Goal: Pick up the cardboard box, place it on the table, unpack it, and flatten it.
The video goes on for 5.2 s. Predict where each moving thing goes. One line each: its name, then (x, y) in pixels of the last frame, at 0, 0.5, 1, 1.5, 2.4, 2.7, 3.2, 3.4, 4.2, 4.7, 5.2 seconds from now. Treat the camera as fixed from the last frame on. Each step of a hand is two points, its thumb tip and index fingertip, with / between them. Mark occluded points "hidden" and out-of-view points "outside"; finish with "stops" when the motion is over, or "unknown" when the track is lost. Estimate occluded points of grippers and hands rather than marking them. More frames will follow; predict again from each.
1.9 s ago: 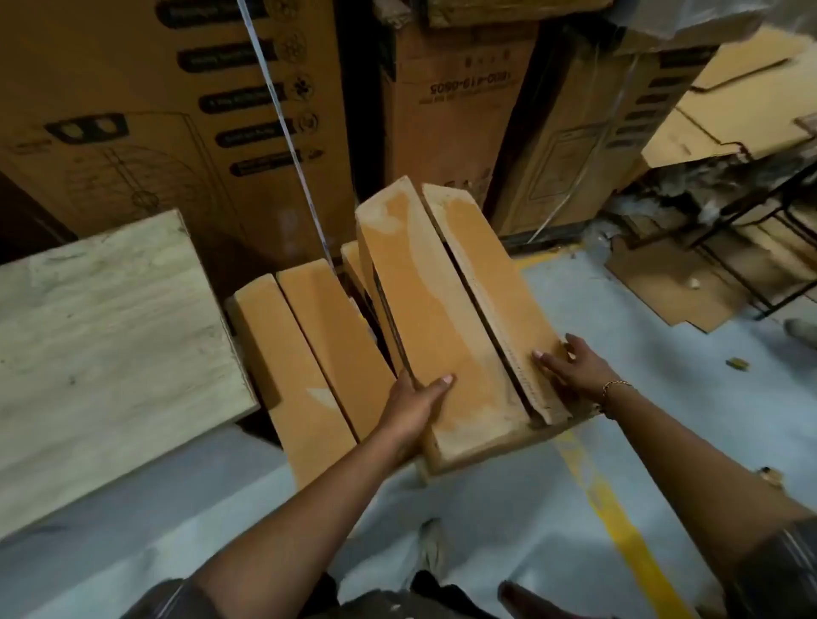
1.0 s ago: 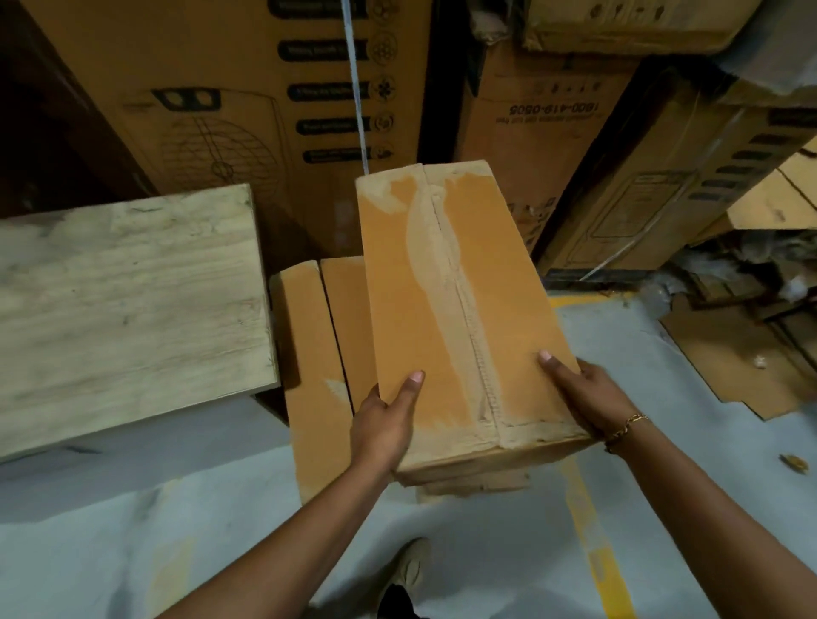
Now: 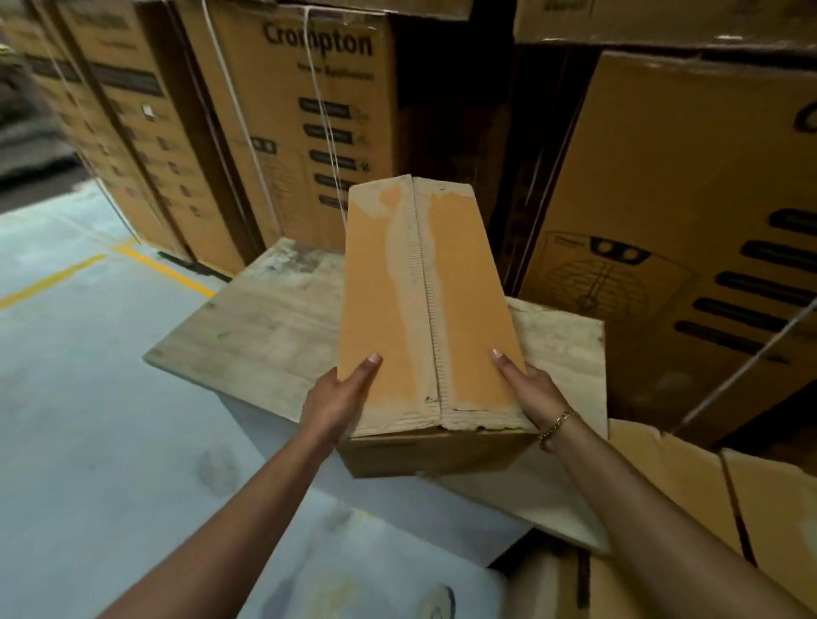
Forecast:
brown cardboard box with wide torn tape strip: (428, 319) (377, 311) (370, 301) (387, 314) (371, 321) (375, 332) (364, 330) (366, 335) (371, 320) (376, 329) (370, 317)
left hand: (374, 350)/(354, 363) (341, 335)/(315, 353) (341, 333)/(315, 315) (362, 314)/(345, 284) (326, 380)/(303, 351) (344, 420)/(306, 354) (333, 392)/(289, 355) (328, 345)/(289, 316) (313, 309)/(304, 283) (315, 310)/(304, 283) (316, 313)/(304, 298)
right hand: (491, 350)/(490, 364) (420, 332)/(442, 332) (385, 300)/(396, 291) (439, 344)/(465, 326) (431, 351)/(435, 347) (427, 411)/(442, 334) (402, 383)/(435, 328) (408, 336)/(433, 301) (375, 230)/(386, 217) (389, 234)/(388, 225) (421, 320)/(438, 288)

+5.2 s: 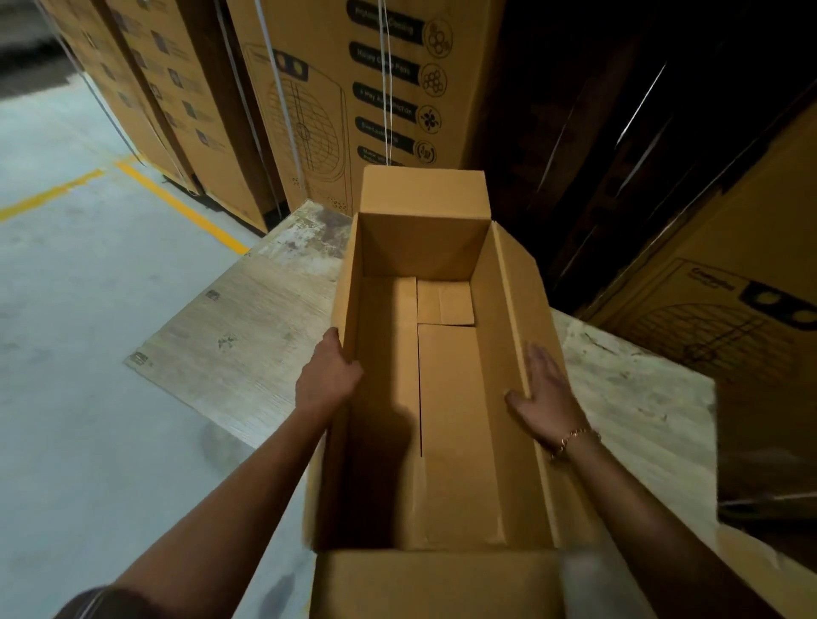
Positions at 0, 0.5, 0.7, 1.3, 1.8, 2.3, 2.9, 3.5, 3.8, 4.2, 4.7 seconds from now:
brown cardboard box with wide torn tape strip: (431, 376) (440, 412) (484, 401) (453, 400) (462, 392) (391, 345) (368, 352) (385, 359) (390, 368) (385, 388) (386, 400)
left hand: (357, 363)/(340, 332) (344, 498)/(340, 476) (373, 484)/(373, 463) (374, 465)/(405, 471) (407, 438)/(415, 456) (286, 411)/(316, 413) (332, 406)/(309, 350) (362, 450)/(378, 365) (364, 442)/(373, 369) (364, 477)/(369, 434) (358, 532)/(329, 517)
right hand: (504, 391)/(532, 343) (548, 505)/(534, 453) (596, 502)/(584, 440) (407, 496)/(419, 463) (544, 483)/(517, 464) (327, 445)/(388, 359) (384, 411)/(452, 363) (401, 403)/(437, 395) (420, 404)/(443, 420) (455, 390)/(463, 409) (417, 430)/(425, 438)

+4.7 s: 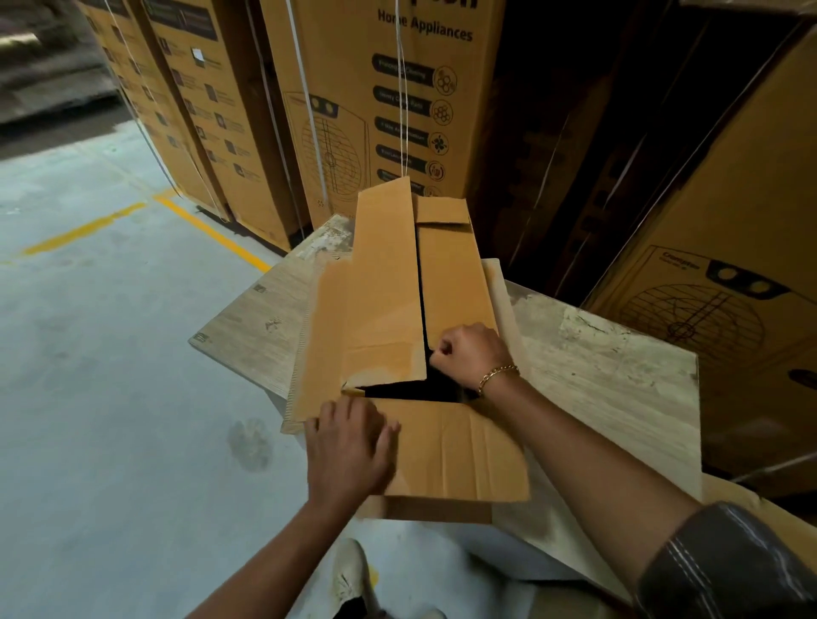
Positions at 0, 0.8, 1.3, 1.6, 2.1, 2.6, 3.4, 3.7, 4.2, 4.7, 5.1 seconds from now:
brown cardboard box with wide torn tape strip: (415, 332) (414, 322) (439, 314) (451, 310) (452, 305) (457, 326) (486, 258) (454, 366) (441, 387) (441, 387) (410, 389)
left hand: (397, 425)/(374, 420) (307, 331)/(303, 351) (405, 326)/(393, 342) (468, 369)/(458, 335) (364, 390)/(380, 321) (357, 400)/(384, 354) (367, 236)/(382, 234) (307, 394)/(360, 378) (316, 450)/(302, 421) (319, 409)/(313, 420) (273, 400)/(275, 412)
right hand: (439, 355)/(445, 363) (556, 338)/(549, 345) (551, 412)/(549, 411) (588, 350)/(558, 360) (573, 396)/(595, 379) (485, 457)/(501, 388) (625, 359)/(600, 314) (542, 492)/(511, 445) (500, 540)/(528, 521) (526, 512)/(539, 511) (502, 520)/(509, 504)

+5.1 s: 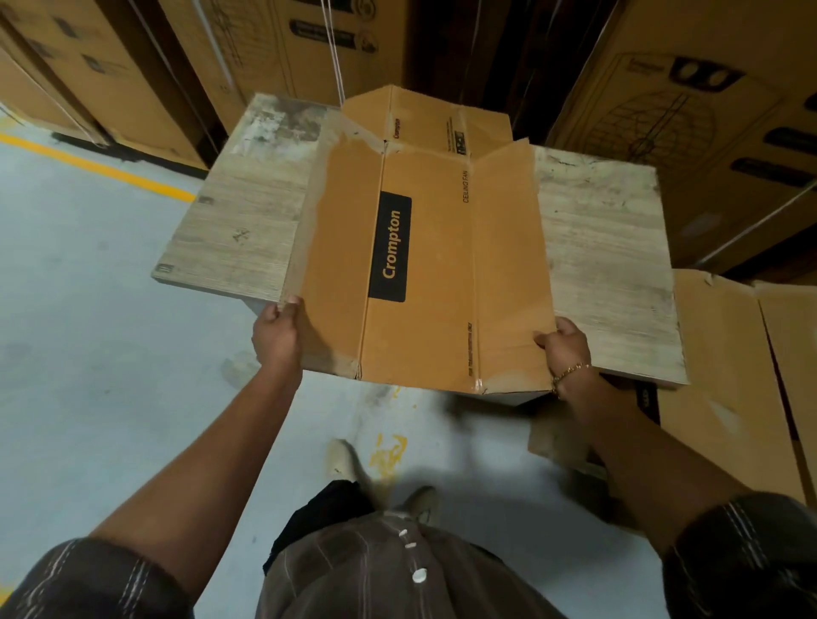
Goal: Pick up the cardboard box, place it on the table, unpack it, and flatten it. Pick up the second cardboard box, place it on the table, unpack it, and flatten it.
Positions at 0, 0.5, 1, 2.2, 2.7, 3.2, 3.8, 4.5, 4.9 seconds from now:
brown cardboard box with wide torn tape strip: (428, 249) (231, 219) (65, 203) (125, 219) (194, 279) (205, 284) (179, 269) stops
left hand: (292, 297)/(297, 309) (77, 301)/(96, 317) outside (30, 265)/(39, 262) (128, 318)/(130, 317) (151, 328)/(149, 327) (113, 275)/(112, 268) outside/(2, 119) (47, 102)/(103, 102)
right hand: (534, 340)/(535, 328) (367, 303)/(372, 284) (195, 248)/(212, 238) (185, 271)/(199, 268) (239, 323)/(246, 320) (240, 328)/(263, 325) (190, 275)/(212, 271) (67, 157)/(125, 161) (122, 166)/(205, 187)

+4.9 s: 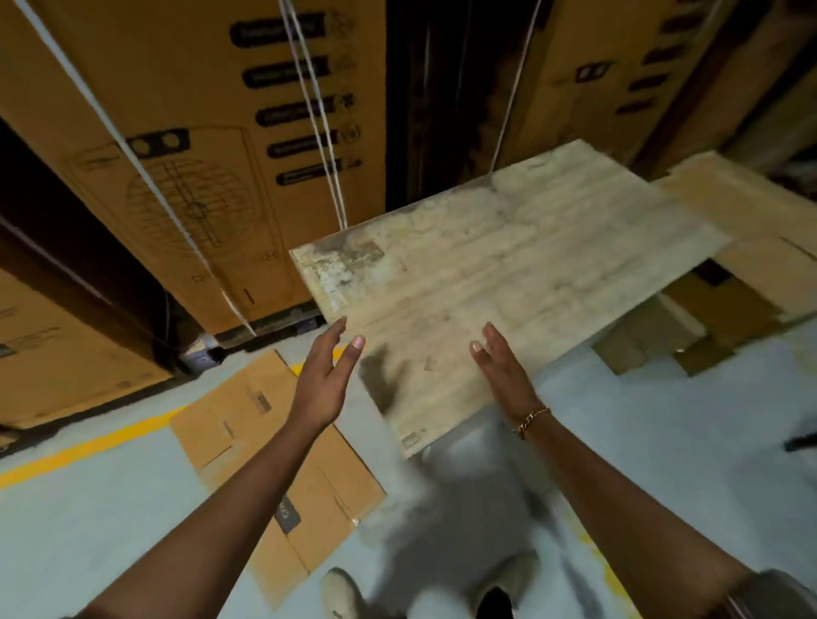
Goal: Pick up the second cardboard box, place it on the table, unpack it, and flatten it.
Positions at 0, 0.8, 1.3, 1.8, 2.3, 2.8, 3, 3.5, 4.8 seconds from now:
brown cardboard box with small torn patch: (740, 236) (740, 236) (740, 236) (740, 236) (740, 236) (746, 239) (754, 231) outside (641, 183)
left hand: (360, 338)/(347, 314) (806, 279)/(756, 267) outside outside (807, 244)/(768, 259) (788, 264)/(744, 282) (799, 259)/(755, 273) outside (736, 203)/(676, 235)
right hand: (471, 341)/(485, 320) outside outside outside outside (814, 248)/(787, 263) outside/(797, 255) outside (722, 167)/(692, 172)

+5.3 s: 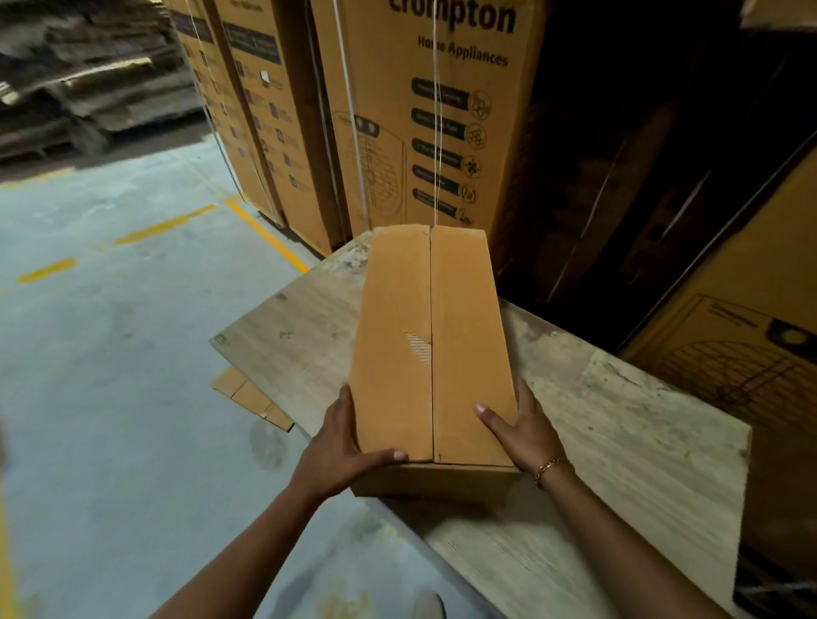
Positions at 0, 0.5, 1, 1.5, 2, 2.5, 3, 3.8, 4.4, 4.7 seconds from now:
brown cardboard box with small torn patch: (431, 355) (409, 363) (417, 368) (424, 364) (423, 368) (424, 380) (421, 374) (435, 363) (434, 370) (430, 363)
left hand: (405, 449)/(363, 380) (328, 431)/(335, 449) (358, 420)/(365, 461) (371, 401)/(345, 383) (345, 384)/(345, 390) (362, 489)/(336, 393) (374, 391)/(334, 356) (363, 364)/(353, 326) (364, 364)/(354, 329) (370, 363)/(355, 341)
right hand: (475, 404)/(517, 378) (427, 434)/(463, 377) (582, 436)/(610, 399) (497, 424)/(499, 430) (445, 382)/(457, 398) (476, 514)/(495, 418) (457, 435)/(502, 380) (459, 229)/(466, 204) (473, 279)/(491, 243) (491, 406)/(518, 364)

